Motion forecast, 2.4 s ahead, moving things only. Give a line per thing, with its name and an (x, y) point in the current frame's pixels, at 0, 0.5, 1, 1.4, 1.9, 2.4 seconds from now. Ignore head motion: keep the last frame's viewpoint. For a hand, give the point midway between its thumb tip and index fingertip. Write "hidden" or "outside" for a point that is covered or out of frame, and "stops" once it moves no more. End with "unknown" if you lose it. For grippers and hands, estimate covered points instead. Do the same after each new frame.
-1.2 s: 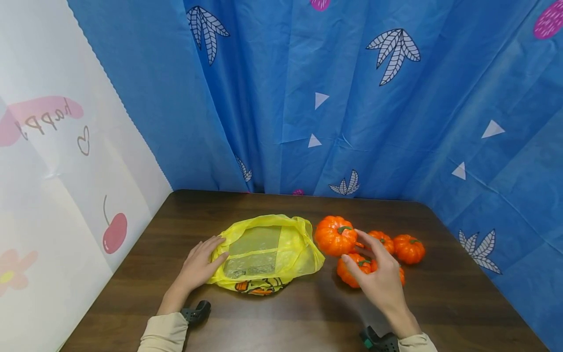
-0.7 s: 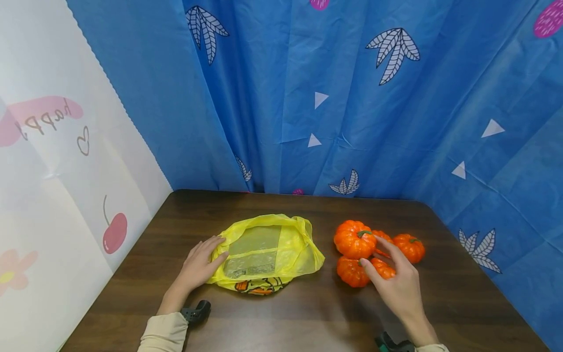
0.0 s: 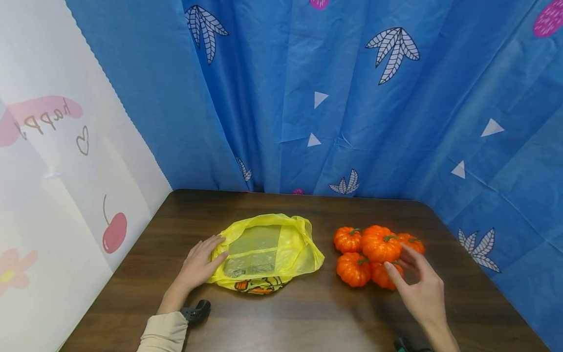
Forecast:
small orange pumpkin: (381, 243) (403, 248) (415, 258) (421, 264) (422, 270) hidden
right hand: (395, 257) (417, 261) (429, 271) (435, 276) (438, 283) unknown

